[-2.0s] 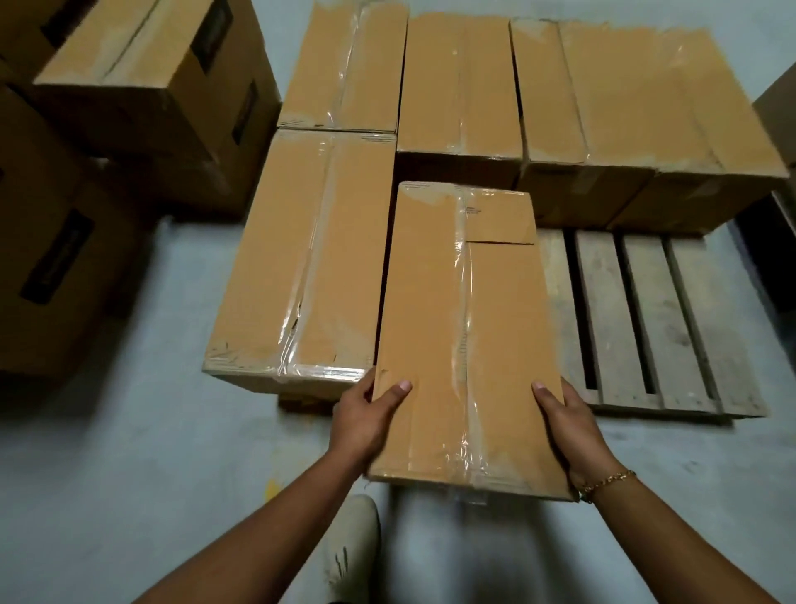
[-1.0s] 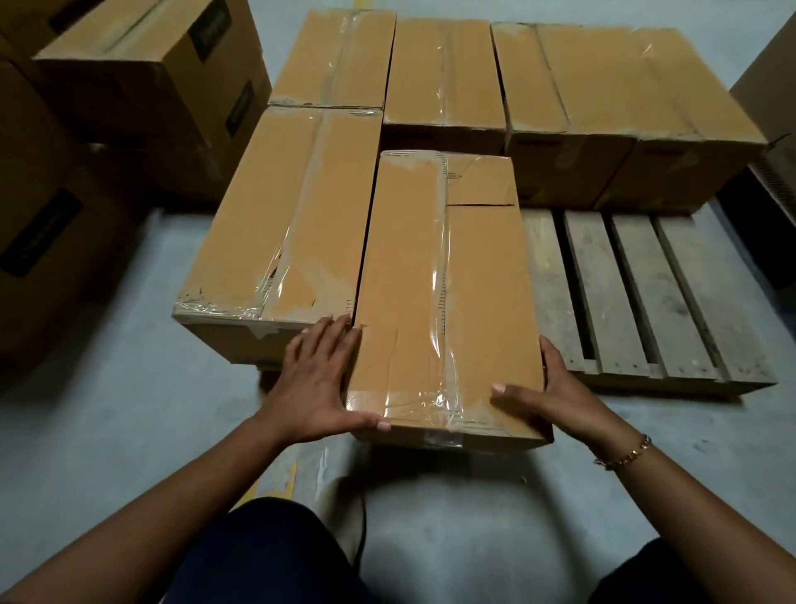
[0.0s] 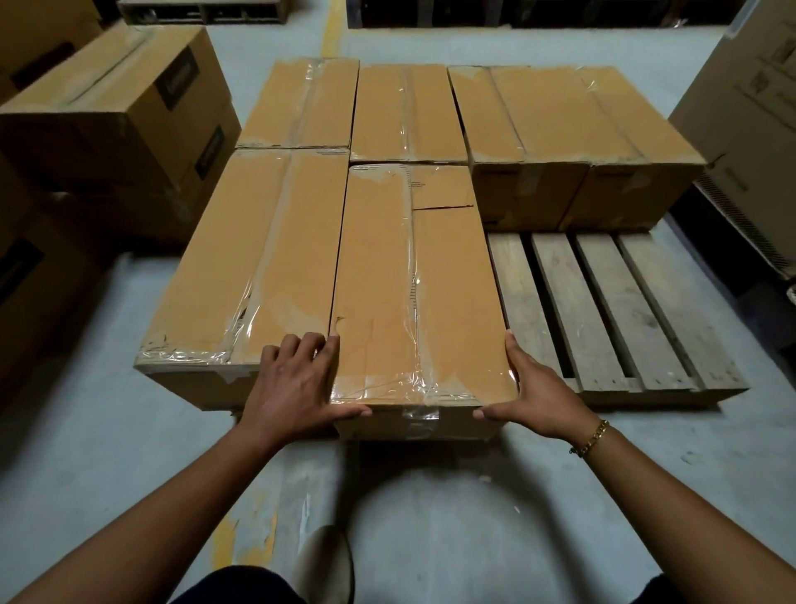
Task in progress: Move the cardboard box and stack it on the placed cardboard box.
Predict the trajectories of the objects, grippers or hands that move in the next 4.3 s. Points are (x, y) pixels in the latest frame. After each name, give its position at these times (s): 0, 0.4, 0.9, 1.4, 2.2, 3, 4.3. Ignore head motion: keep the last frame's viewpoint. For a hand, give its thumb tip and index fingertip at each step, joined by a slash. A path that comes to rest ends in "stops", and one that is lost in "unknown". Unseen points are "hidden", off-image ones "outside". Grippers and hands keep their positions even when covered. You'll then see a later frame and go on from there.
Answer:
taped cardboard box with a cut flap: (415, 274) (415, 271) (416, 268) (417, 259) (413, 252) (414, 249) (439, 253)
left hand: (370, 405)/(328, 344) (369, 399)/(331, 320) (369, 393)/(327, 327) (366, 386)/(328, 305) (364, 380)/(328, 311) (364, 375)/(328, 315) (298, 305)/(294, 270)
right hand: (473, 415)/(506, 325) (465, 411)/(511, 320) (462, 403)/(505, 315) (462, 394)/(504, 308) (459, 388)/(499, 304) (459, 384)/(502, 302) (493, 325)/(523, 274)

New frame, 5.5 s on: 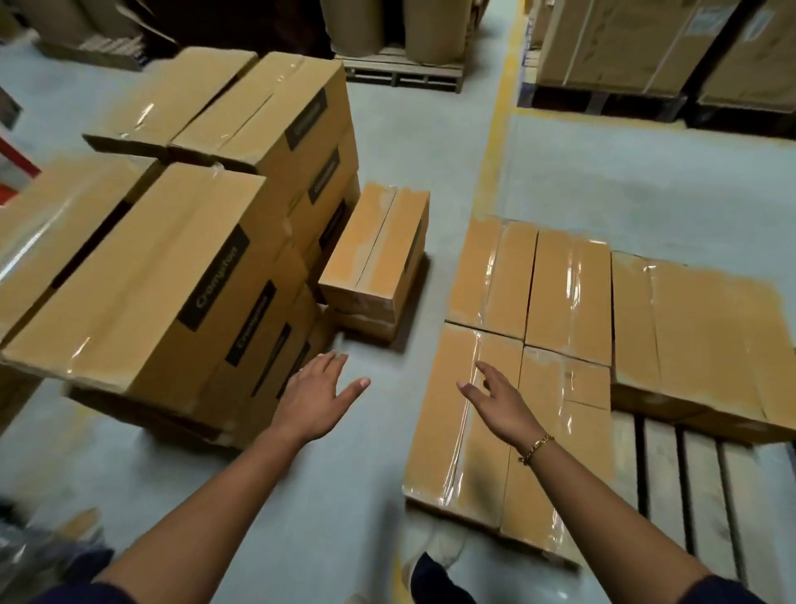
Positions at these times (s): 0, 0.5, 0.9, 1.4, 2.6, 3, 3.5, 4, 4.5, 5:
taped brown cardboard box: (378, 243) (378, 243) (378, 243) (378, 246) (564, 327) (664, 457) (779, 590) (729, 555) (662, 531) (658, 531)
left hand: (368, 374)/(345, 352) (370, 266)/(357, 259) (351, 243)/(338, 245) (346, 257)/(335, 263) (521, 358)/(486, 357) (615, 507)/(566, 479) outside outside/(673, 595) (637, 599)/(627, 582) outside/(612, 576)
right hand: (461, 380)/(477, 359) (422, 272)/(435, 268) (401, 254)/(413, 261) (390, 271)/(402, 278) (629, 389)/(633, 392) (777, 586)/(754, 567) outside outside outside outside/(727, 598)

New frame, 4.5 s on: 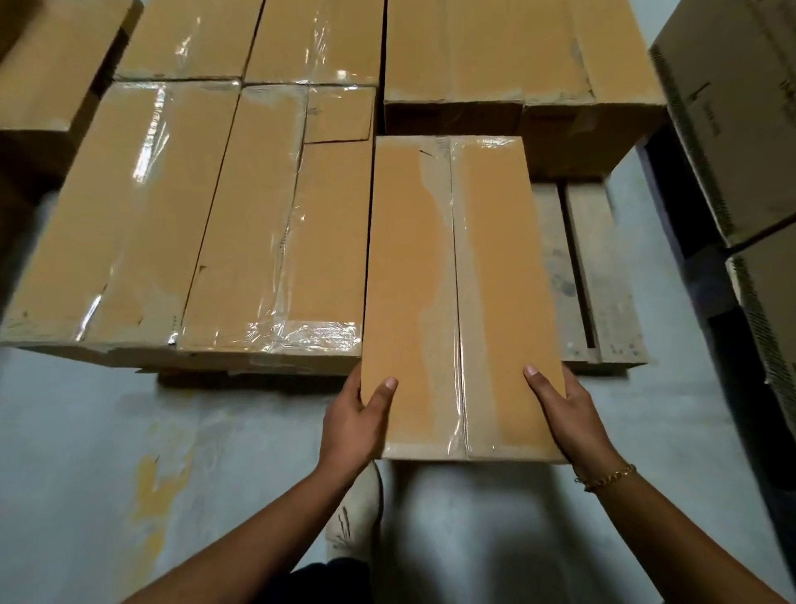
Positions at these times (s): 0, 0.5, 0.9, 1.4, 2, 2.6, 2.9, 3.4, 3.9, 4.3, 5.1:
taped brown cardboard box: (458, 289) (454, 293) (452, 291) (449, 261) (449, 242) (450, 231) (450, 224) (448, 220) (449, 216) (450, 215) (463, 210)
left hand: (390, 379)/(382, 362) (390, 406)/(355, 360) (399, 452)/(357, 339) (399, 415)/(361, 341) (397, 398)/(357, 308) (394, 388)/(357, 308) (391, 374)/(356, 311) (388, 366)/(353, 311) (387, 364)/(354, 312) (386, 364)/(354, 312) (50, 334)/(106, 199)
right hand: (534, 364)/(537, 356) (510, 386)/(539, 341) (509, 475)/(559, 355) (504, 431)/(549, 325) (496, 409)/(548, 312) (496, 392)/(546, 300) (493, 383)/(545, 292) (492, 377)/(543, 288) (494, 373)/(545, 286) (493, 373)/(545, 285) (437, 332)/(522, 201)

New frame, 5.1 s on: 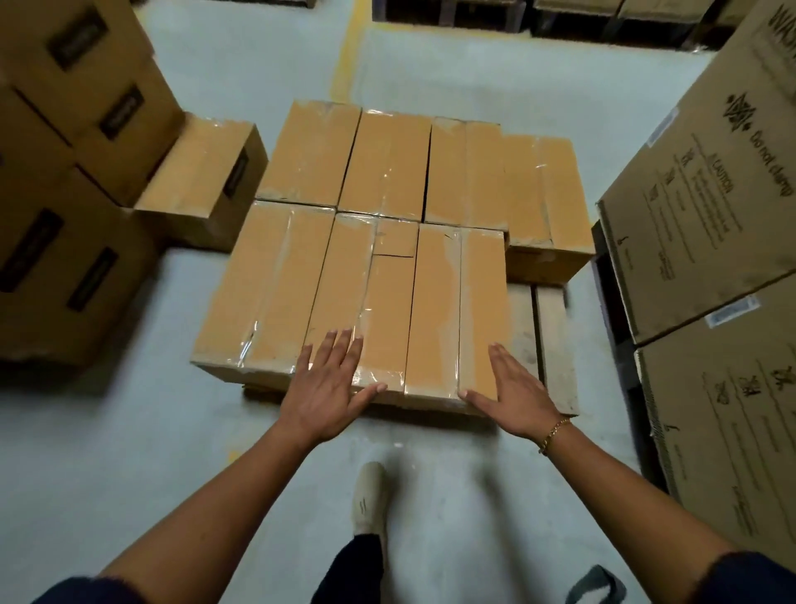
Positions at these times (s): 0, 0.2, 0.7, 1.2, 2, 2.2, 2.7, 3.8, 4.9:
taped brown cardboard box: (203, 174) (203, 174) (203, 174) (203, 174) (203, 174) (203, 174) (197, 169) outside (366, 242)
left hand: (380, 381)/(357, 333) (293, 385)/(273, 329) outside outside (112, 129)/(110, 144) (148, 157)/(139, 166) (164, 183)/(159, 191) outside (186, 264)/(188, 237)
right hand: (460, 387)/(490, 342) (403, 384)/(439, 325) (55, 261)/(140, 222) (37, 148)/(103, 142) (165, 140)/(192, 154) (192, 169)/(216, 181) (201, 185)/(222, 201) outside/(175, 10) (392, 375)/(438, 381)

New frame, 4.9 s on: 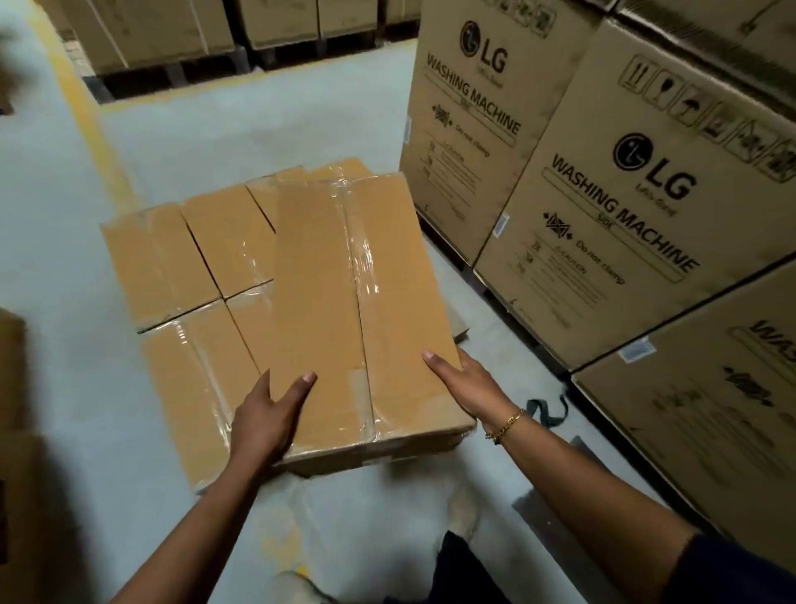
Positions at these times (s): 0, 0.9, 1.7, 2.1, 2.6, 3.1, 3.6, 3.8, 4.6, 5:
taped brown cardboard box: (358, 311) (503, 251) (469, 298) (445, 309) (442, 310) (445, 311) (443, 308) (438, 303) (431, 299) (425, 299)
left hand: (309, 370)/(264, 367) (497, 271)/(470, 279) (479, 323)/(459, 330) (458, 339)/(443, 344) (455, 344)/(439, 352) (474, 358)/(434, 341) (474, 362)/(435, 340) (468, 355)/(432, 340) (458, 354)/(426, 338) (454, 353)/(426, 336)
right hand: (426, 349)/(431, 344) (565, 250)/(560, 262) (515, 306)/(512, 305) (489, 318)/(486, 313) (487, 324)/(483, 317) (507, 352)/(493, 320) (502, 350)/(492, 317) (494, 346)/(486, 313) (489, 336)/(477, 310) (478, 320)/(478, 326)

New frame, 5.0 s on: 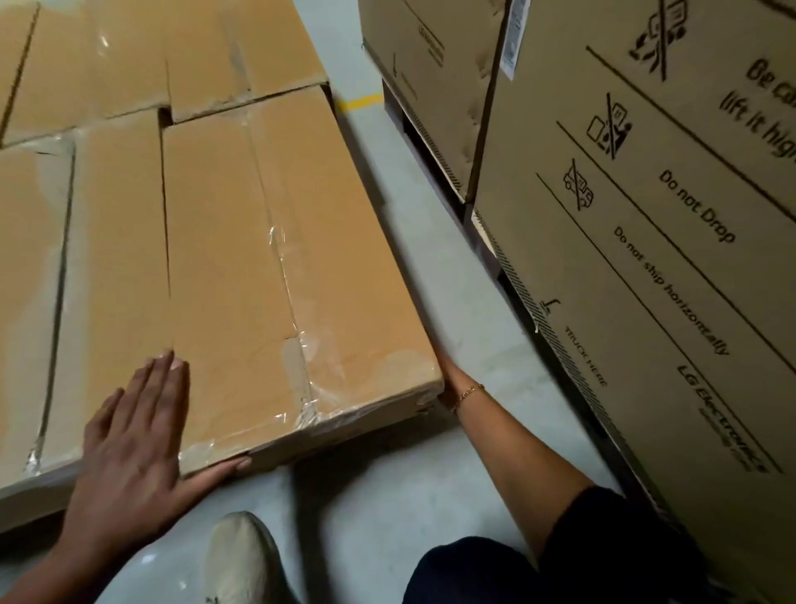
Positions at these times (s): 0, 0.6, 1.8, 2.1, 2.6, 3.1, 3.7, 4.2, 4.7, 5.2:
taped brown cardboard box: (281, 255) (283, 261) (261, 236) (258, 235) (259, 237) (249, 211) (262, 196) (275, 225) (285, 235) (284, 228)
left hand: (242, 449)/(185, 365) (248, 451)/(187, 367) (236, 421)/(185, 366) (233, 415)/(188, 367) (199, 365)/(174, 321) (175, 286)/(146, 242) (209, 440)/(157, 358) (223, 438)/(168, 351) (217, 459)/(171, 354) (220, 448)/(173, 353)
right hand: (414, 338)/(399, 358) (421, 339)/(405, 357) (380, 280)/(376, 266) (367, 270)/(373, 262) (366, 273)/(399, 234) (267, 234)/(300, 185) (314, 224)/(392, 216) (364, 380)/(342, 309) (391, 373)/(343, 308) (372, 386)/(340, 305)

